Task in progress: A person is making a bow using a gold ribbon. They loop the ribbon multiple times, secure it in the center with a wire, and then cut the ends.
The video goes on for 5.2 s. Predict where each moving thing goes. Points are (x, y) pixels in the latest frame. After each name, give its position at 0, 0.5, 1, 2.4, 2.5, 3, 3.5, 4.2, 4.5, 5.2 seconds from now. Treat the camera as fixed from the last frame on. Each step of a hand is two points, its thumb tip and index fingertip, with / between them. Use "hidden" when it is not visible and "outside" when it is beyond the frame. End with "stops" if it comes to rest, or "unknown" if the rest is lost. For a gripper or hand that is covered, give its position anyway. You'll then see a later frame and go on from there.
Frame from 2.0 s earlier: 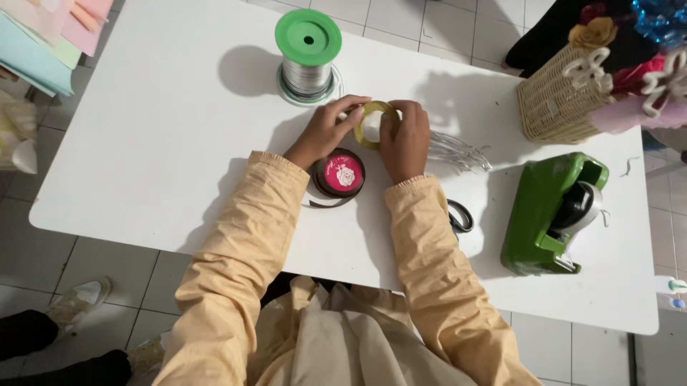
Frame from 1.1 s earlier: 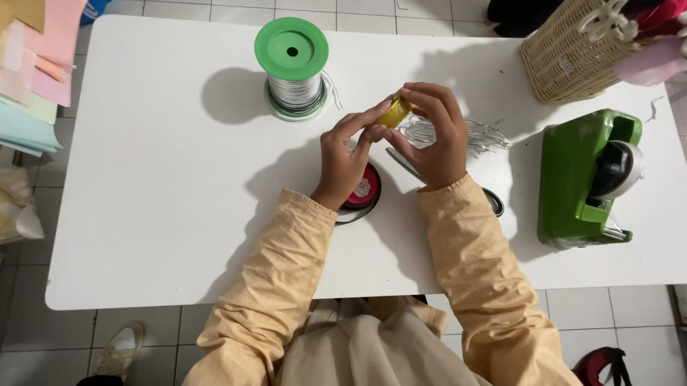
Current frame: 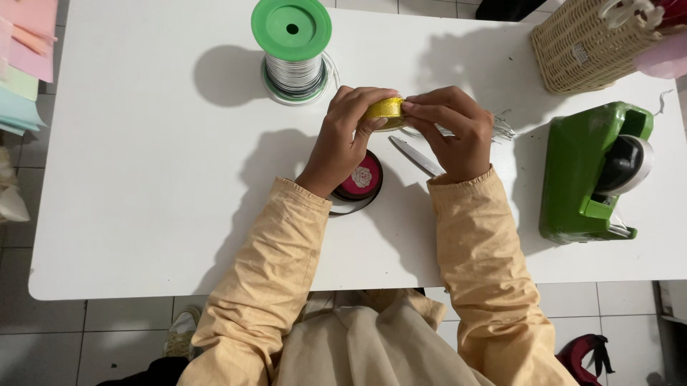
gold ribbon roll: (386, 112) (390, 116) (367, 102) (379, 113) (368, 120) (361, 118) stops
length of sheer gold ribbon: hidden hidden (394, 96) (392, 123) (393, 124) (380, 98) (371, 85) (355, 73) (365, 80) (373, 89)
black-handled scissors: (424, 163) (424, 163) (424, 163) (424, 163) (424, 163) (457, 180) (450, 187) (400, 139) (401, 137) (401, 144)
left hand: (384, 115)/(398, 92) (381, 110)/(397, 91) (333, 121)/(358, 109) (387, 112)/(395, 97) (392, 114)/(387, 117) (379, 93)/(377, 108) (366, 88)/(361, 92) (348, 79)/(355, 83) (362, 84)/(365, 90) (375, 92)/(377, 94)
right hand: (402, 112)/(406, 107) (423, 103)/(424, 105) (442, 87)/(441, 85) (396, 116)/(388, 105) (396, 115)/(394, 98) (486, 213)/(496, 201) (470, 216)/(467, 203) (399, 172)/(409, 158) (404, 173)/(409, 161) (404, 178)/(406, 175)

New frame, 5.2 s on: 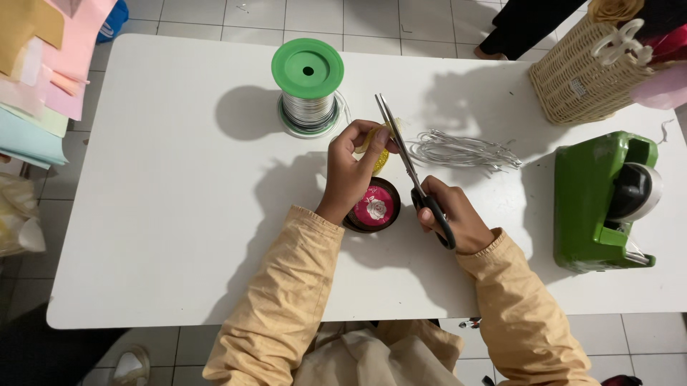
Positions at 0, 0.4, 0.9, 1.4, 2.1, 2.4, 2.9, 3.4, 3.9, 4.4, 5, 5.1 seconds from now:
gold ribbon roll: (377, 157) (377, 157) (377, 157) (377, 157) (377, 157) (377, 157) (396, 149) (399, 155) (375, 144) (389, 147) (399, 149) (399, 149)
length of sheer gold ribbon: (384, 129) (374, 136) (376, 127) (331, 125) (339, 108) (334, 94) (423, 93) (431, 125) (424, 158) (405, 153) (480, 122) (481, 122)
black-handled scissors: (414, 180) (415, 183) (444, 204) (468, 223) (459, 219) stops
left hand: (386, 131)/(388, 133) (387, 132)/(390, 136) (376, 127)/(379, 133) (349, 119)/(344, 114) (349, 114)/(339, 92) (321, 110)/(323, 100) (407, 104)/(408, 84) (410, 157)/(411, 111) (400, 164)/(406, 144) (412, 161)/(398, 140) (409, 150)/(417, 137) (410, 153)/(426, 145)
right hand: (416, 211)/(417, 207) (411, 213)/(416, 214) (434, 226)/(451, 225) (486, 248)/(499, 231) (388, 162)/(387, 161) (418, 182)/(411, 164) (368, 178)/(374, 174) (413, 139)/(412, 138) (397, 162)/(412, 128) (408, 164)/(412, 146) (529, 107)/(528, 107) (542, 113)/(539, 113)

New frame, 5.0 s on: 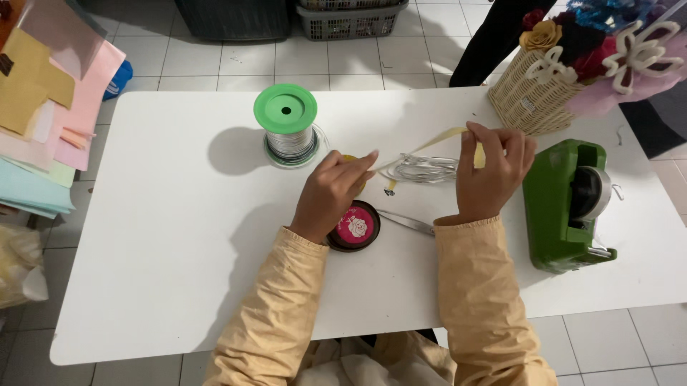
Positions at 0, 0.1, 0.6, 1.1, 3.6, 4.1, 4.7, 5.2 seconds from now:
gold ribbon roll: (349, 164) (349, 164) (349, 164) (349, 164) (309, 195) stops
length of sheer gold ribbon: (432, 143) (433, 143) (385, 127) (408, 173) hidden (396, 216) (421, 159) (469, 131)
left hand: (373, 172)/(379, 160) (375, 175)/(386, 166) (324, 145)/(323, 119) (371, 171)/(359, 135) (372, 203)/(354, 179) (391, 174)/(380, 166) (332, 150)/(333, 161) (300, 135)/(308, 141)
right hand: (472, 127)/(471, 127) (486, 131)/(484, 131) (458, 136)/(459, 136) (390, 220)/(397, 208) unknown

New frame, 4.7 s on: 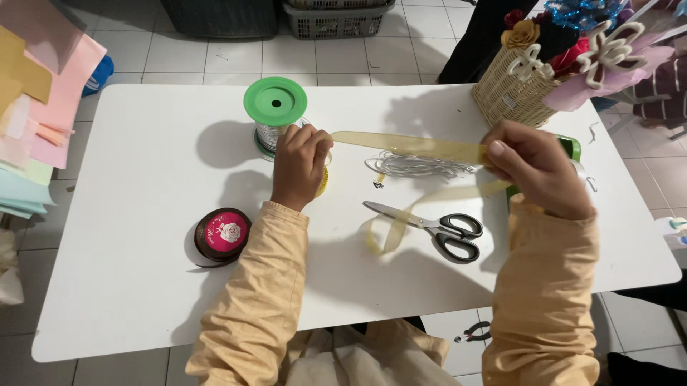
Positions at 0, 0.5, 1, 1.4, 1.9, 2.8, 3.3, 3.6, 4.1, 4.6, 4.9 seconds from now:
length of sheer gold ribbon: (413, 146) (459, 119) (451, 153) (387, 192) (381, 124) (402, 106) (411, 63) (419, 81) (405, 74) (409, 95) (441, 69)
left hand: (326, 138)/(327, 150) (295, 123)/(302, 129) (452, 176)/(444, 85) (364, 131)/(376, 117) (325, 144)/(320, 102) (353, 117)/(383, 107) (358, 91)/(364, 35) (419, 100)/(405, 36) (404, 84)/(400, 25) (400, 104)/(413, 44) (436, 131)/(408, 63)
right hand: (488, 151)/(481, 163) (627, 117)/(639, 122) (447, 149)/(477, 152) (386, 129)/(399, 127) (446, 128)/(446, 133) (419, 103)/(428, 108) (418, 148)/(425, 135) (407, 90)/(420, 88) (398, 92)/(412, 52) (415, 105)/(426, 92) (442, 65)/(462, 62)

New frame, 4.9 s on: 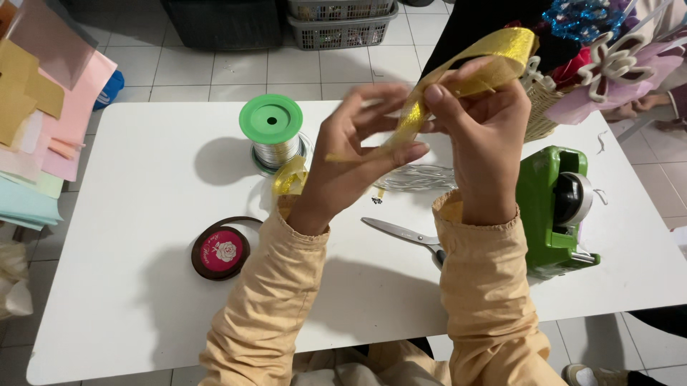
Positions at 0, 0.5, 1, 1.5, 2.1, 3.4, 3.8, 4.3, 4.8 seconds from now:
length of sheer gold ribbon: (429, 91) (399, 94) (399, 110) (398, 118) (420, 92) (408, 110) (419, 110) (415, 118) (388, 115)
left hand: (424, 156)/(395, 86) (411, 129)/(397, 96) (395, 130)/(371, 114) (384, 106)/(390, 109) (409, 119)/(406, 93) (403, 124)/(386, 82) (416, 122)/(411, 106) (411, 124)/(405, 107) (385, 112)/(382, 96)
right hand: (430, 88)/(451, 84) (396, 94)/(410, 88) (391, 113)/(404, 98) (391, 123)/(387, 115) (412, 98)/(420, 89) (403, 123)/(424, 92) (410, 116)/(439, 84) (403, 130)/(427, 91) (501, 110)/(465, 114)

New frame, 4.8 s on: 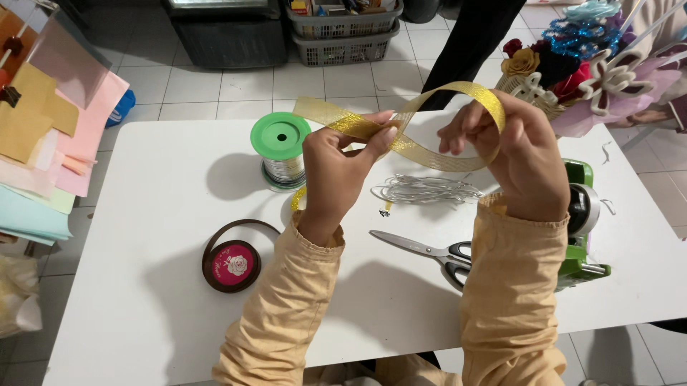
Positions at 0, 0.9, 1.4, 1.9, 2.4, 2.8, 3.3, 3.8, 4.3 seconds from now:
length of sheer gold ribbon: (397, 134) (423, 155) (383, 125) (407, 126) (408, 124) (404, 122) (423, 147) (457, 185) (404, 123)
left hand: (394, 131)/(390, 116) (422, 155)/(420, 141) (381, 125)/(368, 102) (407, 143)/(377, 93) (400, 135)/(377, 91) (400, 138)/(370, 98) (416, 150)/(402, 118) (451, 189)/(452, 172) (401, 135)/(391, 119)
right hand: (507, 130)/(472, 133) (613, 104)/(570, 92) (404, 140)/(405, 153) (409, 128)/(426, 132) (413, 128)/(419, 139) (411, 132)/(424, 138) (636, 115)/(612, 155) (644, 143)/(653, 38) (441, 133)/(446, 163)

